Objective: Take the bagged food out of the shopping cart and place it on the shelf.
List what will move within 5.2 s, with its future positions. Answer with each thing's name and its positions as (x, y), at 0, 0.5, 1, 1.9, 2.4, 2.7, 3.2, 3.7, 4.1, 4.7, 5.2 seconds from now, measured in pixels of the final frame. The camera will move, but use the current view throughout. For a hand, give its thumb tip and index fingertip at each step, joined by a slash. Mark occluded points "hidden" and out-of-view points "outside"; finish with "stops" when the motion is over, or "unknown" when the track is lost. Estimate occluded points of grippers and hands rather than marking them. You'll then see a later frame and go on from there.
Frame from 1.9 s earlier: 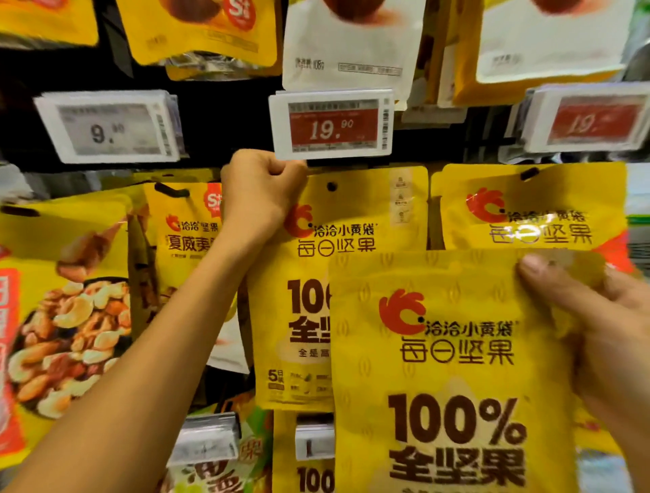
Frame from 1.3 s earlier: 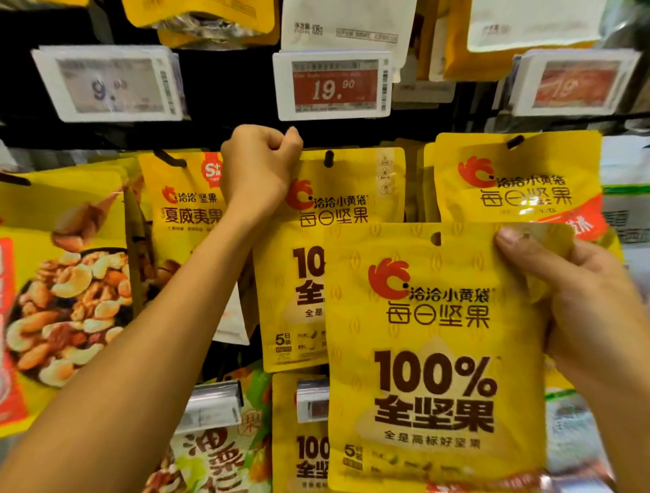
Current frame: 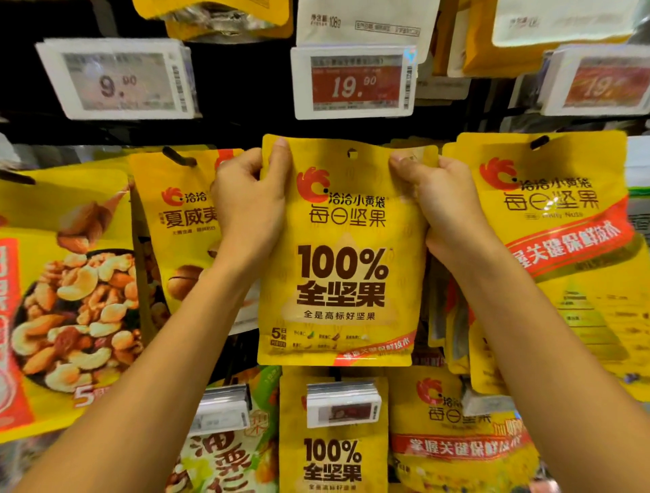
yellow 100% whole nuts bag: (343, 254) (346, 253) (351, 256) (343, 230) stops
left hand: (278, 135)/(280, 184) (280, 134)/(286, 183) (278, 140)/(281, 186) (256, 237)/(247, 219) unknown
right hand: (390, 155)/(384, 155) (394, 152)/(390, 155) (393, 145)/(384, 152) (387, 249)/(404, 218) outside unknown

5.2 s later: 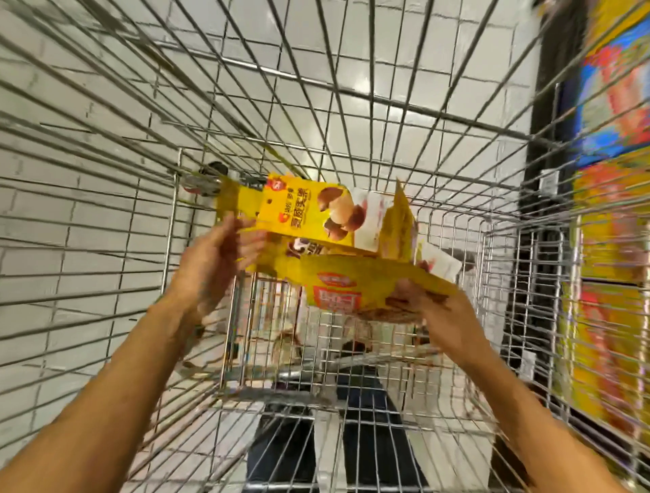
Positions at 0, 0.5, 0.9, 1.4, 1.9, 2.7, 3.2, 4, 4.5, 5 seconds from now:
yellow mixed nuts bag with red label: (371, 288) (400, 284) (563, 374) hidden hidden hidden hidden hidden hidden hidden
yellow and white macadamia bag: (320, 213) (314, 206) (253, 185) hidden hidden hidden hidden hidden hidden hidden
left hand: (238, 216)/(257, 227) (280, 200)/(276, 209) (241, 163)/(231, 171) unknown
right hand: (401, 279)/(393, 273) (428, 273)/(419, 270) outside unknown

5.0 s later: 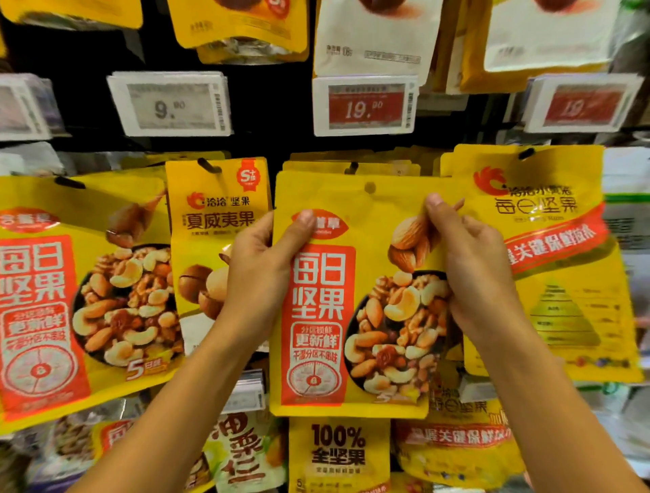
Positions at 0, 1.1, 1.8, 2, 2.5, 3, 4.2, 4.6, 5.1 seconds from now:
yellow mixed nuts bag with red label: (361, 295) (341, 229) stops
left hand: (312, 213)/(317, 224) (283, 247)/(265, 228) unknown
right hand: (426, 190)/(408, 222) (392, 255)/(414, 227) unknown

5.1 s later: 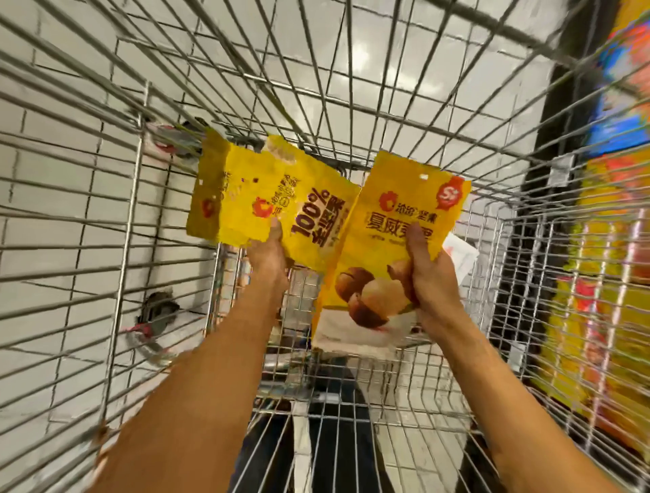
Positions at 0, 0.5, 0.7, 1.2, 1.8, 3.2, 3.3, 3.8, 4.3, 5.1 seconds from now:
yellow and white macadamia bag: (391, 256) outside hidden hidden hidden hidden hidden hidden hidden hidden
yellow 100% whole nuts bag: (300, 208) (295, 295) hidden hidden hidden hidden hidden hidden hidden hidden
left hand: (277, 218)/(261, 240) (212, 140)/(242, 154) unknown

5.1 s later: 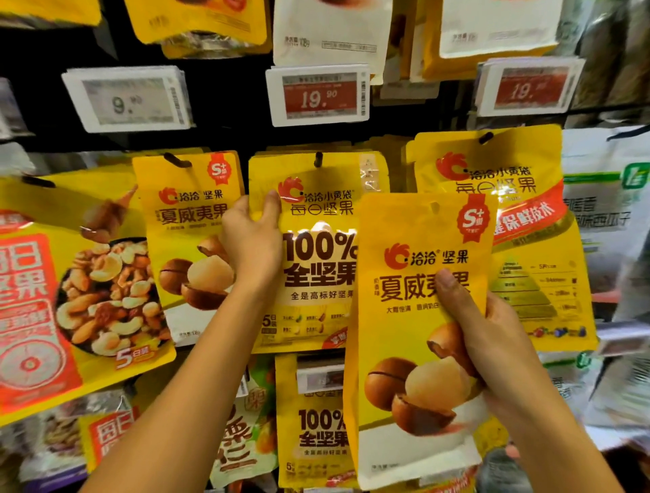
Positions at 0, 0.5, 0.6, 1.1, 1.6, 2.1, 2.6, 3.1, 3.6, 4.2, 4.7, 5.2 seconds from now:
yellow and white macadamia bag: (421, 341) (333, 306) (300, 308) (175, 286) (185, 267) (184, 242) stops
left hand: (269, 185)/(277, 197) (227, 224)/(260, 239) (220, 246)/(262, 250) (130, 196)/(154, 210) (148, 181)/(166, 192) (131, 257)/(129, 250) outside unknown
right hand: (449, 282)/(420, 285) (346, 251)/(332, 258) (307, 257)/(298, 262) (205, 212)/(187, 236) (213, 194)/(201, 230) (203, 257)/(238, 229) outside unknown

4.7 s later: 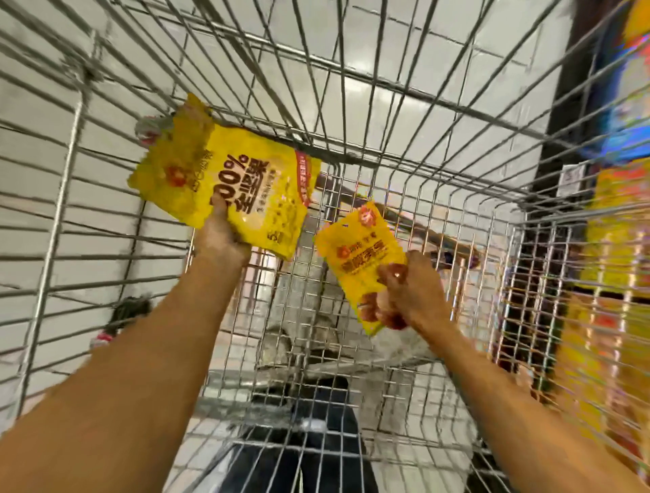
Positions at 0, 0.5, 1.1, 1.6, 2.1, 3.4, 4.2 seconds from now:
yellow 100% whole nuts bag: (234, 181) (196, 191) hidden hidden hidden hidden hidden
yellow and white macadamia bag: (371, 272) (394, 295) hidden hidden hidden hidden hidden
left hand: (223, 190)/(244, 191) (138, 162)/(173, 183) unknown
right hand: (380, 269)/(400, 266) (420, 271)/(416, 279) unknown

